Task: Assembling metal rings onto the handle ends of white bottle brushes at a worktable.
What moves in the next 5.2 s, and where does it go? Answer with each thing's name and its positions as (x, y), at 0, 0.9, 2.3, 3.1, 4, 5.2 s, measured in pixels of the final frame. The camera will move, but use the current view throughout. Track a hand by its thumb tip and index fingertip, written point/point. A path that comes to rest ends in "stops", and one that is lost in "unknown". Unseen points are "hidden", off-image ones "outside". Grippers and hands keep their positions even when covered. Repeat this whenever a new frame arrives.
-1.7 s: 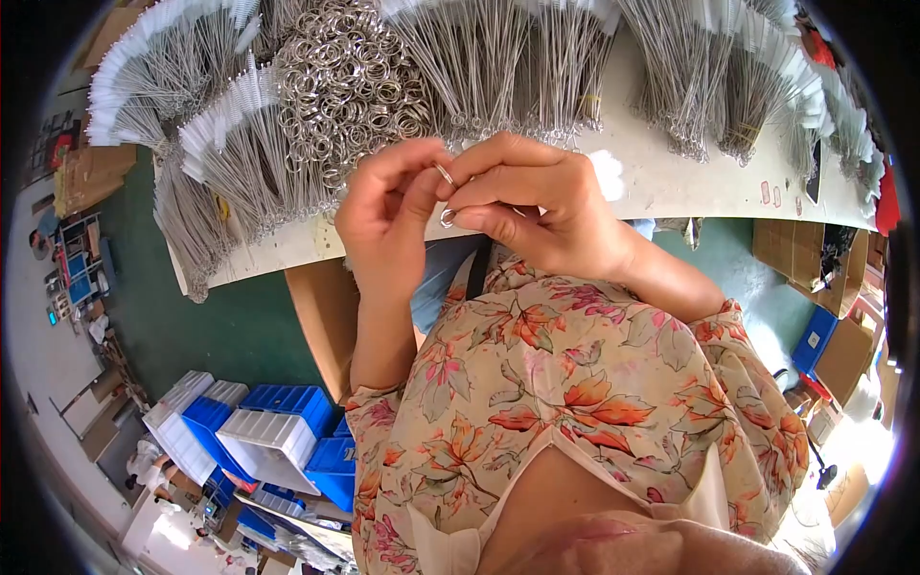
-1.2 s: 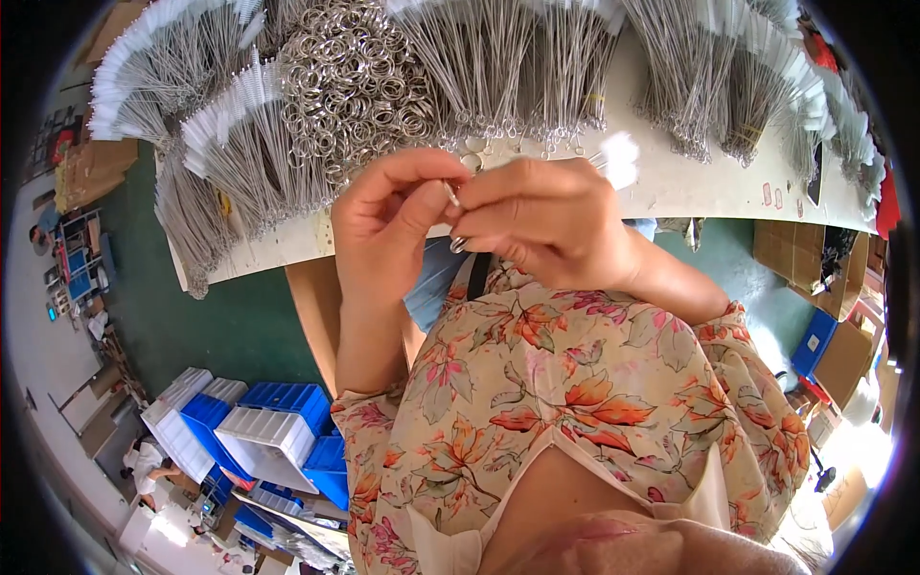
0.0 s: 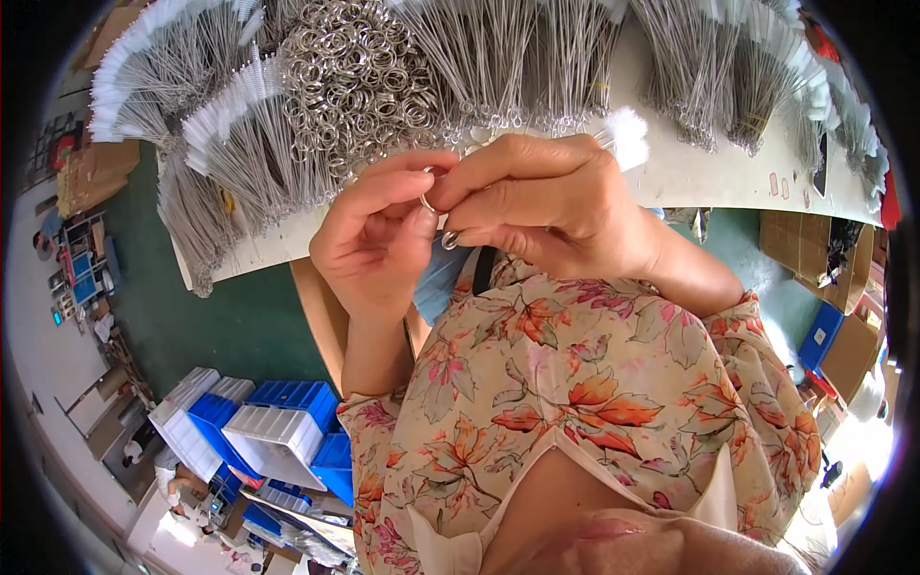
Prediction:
metal ring: (428, 191) (408, 171) (489, 188) hidden (493, 189) (493, 189)
bunch of white bottle brushes: (601, 147) (470, 199) (600, 165) stops
bunch of white bottle brushes: hidden hidden hidden (132, 169) (162, 187) (326, 171)
left hand: (433, 209)/(415, 164) (397, 189)/(381, 133) (262, 114)/(252, 121) (140, 186)/(137, 186) (173, 209)/(178, 214) (420, 66)/(412, 49)
right hand: (478, 232)/(463, 217) (458, 199)/(447, 191) (518, 191)/(505, 182) outside (833, 80)/(821, 63) (548, 63)/(509, 34)

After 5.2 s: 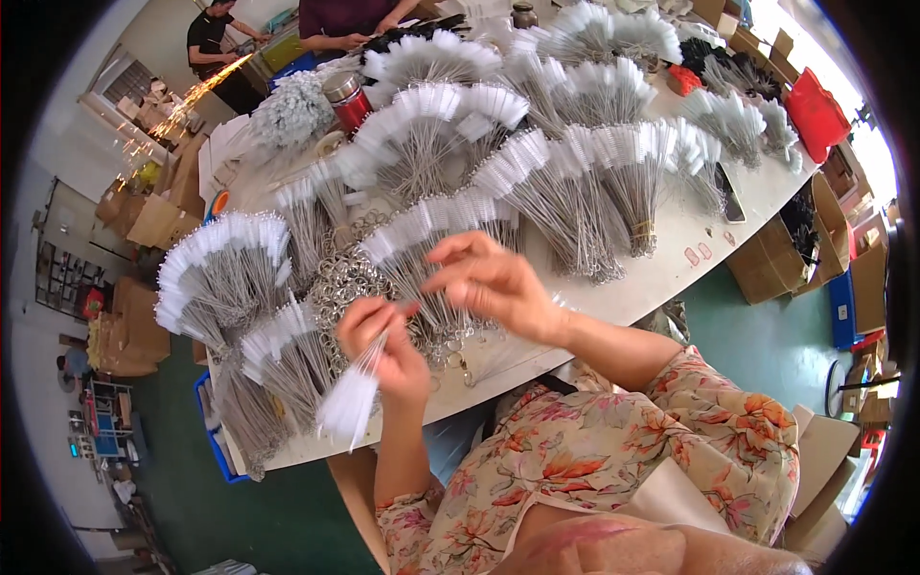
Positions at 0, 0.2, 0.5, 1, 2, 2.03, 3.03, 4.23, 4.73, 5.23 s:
metal ring: (469, 378) (469, 378) (469, 378) (460, 377) (437, 376) (437, 372) (412, 350) (368, 387) (376, 375) (366, 377)
bunch of white bottle brushes: (517, 333) (517, 333) (517, 333) (517, 333) hidden hidden (461, 379) (431, 389) (425, 377) (394, 387)
bunch of white bottle brushes: (362, 377) (465, 362) (466, 326) (526, 375) (474, 384) (474, 384) (462, 375) (393, 394) (416, 364) (386, 382)
left hand: (398, 315)/(392, 307) (459, 325)/(461, 315) (426, 329)/(309, 272) (510, 375)/(497, 359) (429, 382)/(429, 358) (429, 382)/(427, 356) (404, 358)/(404, 331) (367, 399)/(347, 373) (373, 389)/(353, 362) (342, 382)/(348, 369)
right hand: (454, 299)/(434, 287) (441, 264)/(427, 284) (451, 301)/(449, 311) (530, 368)/(532, 375) (469, 380)/(468, 386) (468, 378)/(466, 384) (439, 356)/(429, 353) (417, 399)/(404, 399) (393, 377)/(385, 368) (393, 383)/(386, 375)

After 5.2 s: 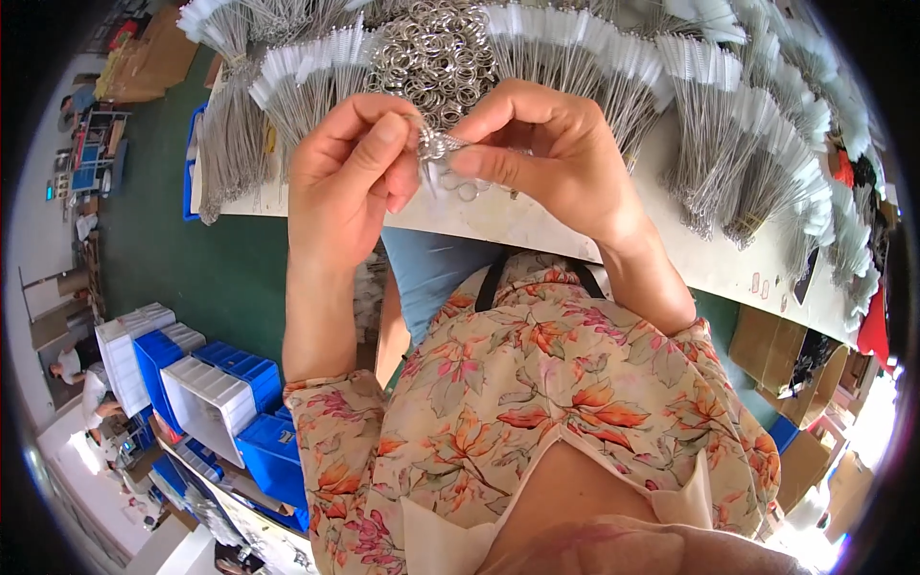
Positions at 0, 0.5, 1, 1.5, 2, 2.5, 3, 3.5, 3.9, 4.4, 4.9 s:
metal ring: (424, 132) (367, 179) (265, 198) hidden hidden hidden hidden hidden hidden hidden hidden
bunch of white bottle brushes: (434, 170) (405, 215) (291, 264) (294, 276) hidden hidden hidden hidden hidden hidden hidden
bunch of white bottle brushes: (453, 152) (405, 215) (291, 264) (294, 276) hidden hidden hidden hidden hidden hidden hidden
left hand: (390, 119)/(409, 108) (342, 177)/(358, 163) (236, 211)/(262, 189) (358, 264)/(358, 258) (247, 285)/(244, 280) outside outside outside outside (306, 11)/(325, 5) (335, 149)/(360, 147)
right hand: (460, 160)/(458, 145) (390, 194)/(394, 186) (287, 223)/(285, 203) (419, 222)/(426, 229) (480, 179)/(476, 188) (643, 19)/(633, 21) outside unknown

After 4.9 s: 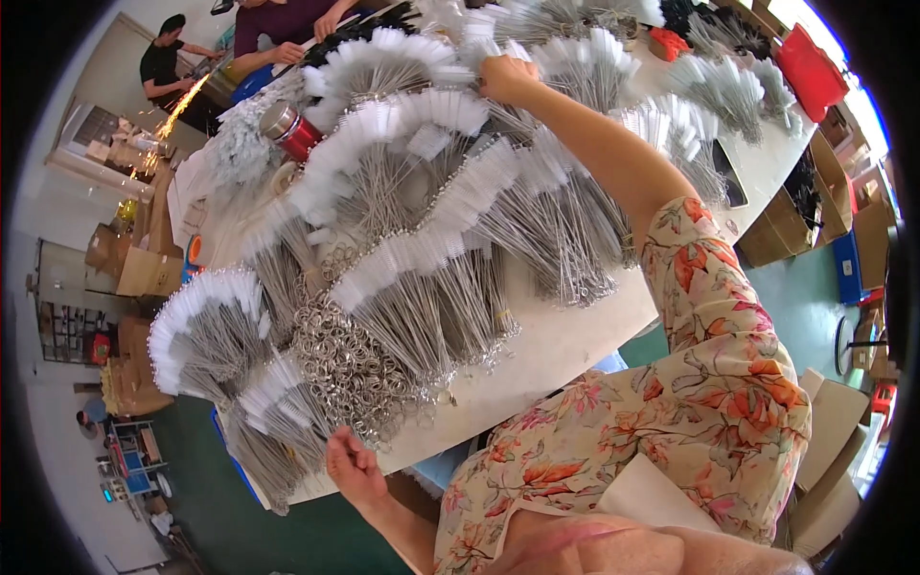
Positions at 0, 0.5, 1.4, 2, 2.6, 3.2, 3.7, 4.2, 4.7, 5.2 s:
bunch of white bottle brushes: hidden hidden (544, 279) (544, 401) (579, 292) (477, 350) (484, 345) (418, 401) (420, 406) (433, 413)
left hand: (327, 443)/(342, 432) (342, 399)/(354, 388) (476, 380)/(468, 369) (484, 410)/(478, 404) (389, 362)/(384, 360) (401, 397)/(390, 380) (407, 419)/(393, 395) (400, 419)/(378, 400) (404, 418)/(388, 396) (415, 422)/(401, 402)
right hand: (486, 85)/(486, 75) (463, 30)/(455, 26) (504, 317)/(509, 317) (506, 402)/(517, 413) (545, 348)/(542, 349) (437, 407)/(423, 402) (445, 410)/(432, 409) (406, 401)/(403, 399) (409, 408)/(415, 407) (425, 414)/(426, 410)

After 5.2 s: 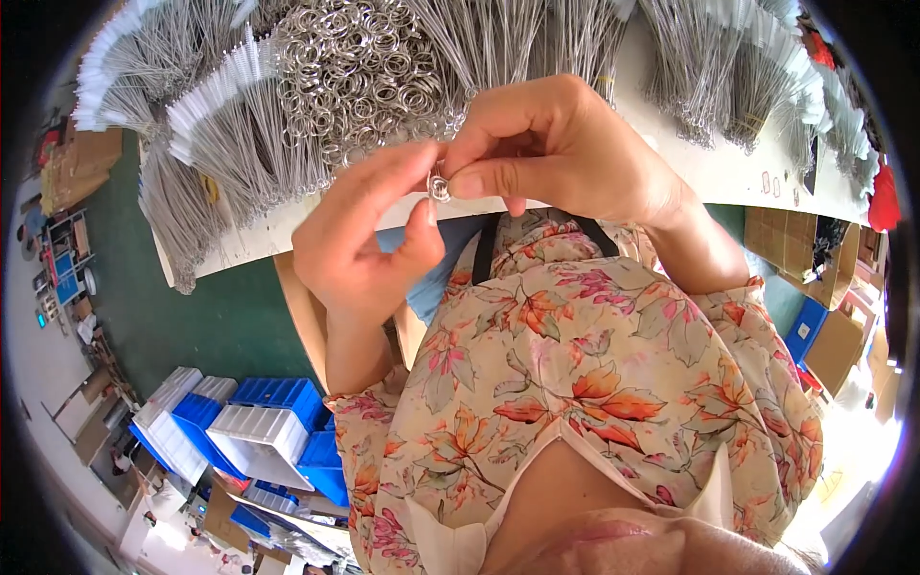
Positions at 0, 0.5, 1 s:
bunch of white bottle brushes: (474, 190) (521, 202) (590, 141)
metal ring: (436, 180) (436, 175) (451, 161)
left hand: (426, 195)/(421, 148) (416, 187)/(421, 136) (336, 117)/(321, 89)
right hand: (462, 186)/(459, 179) (473, 192)/(463, 202) (486, 178)/(474, 161)

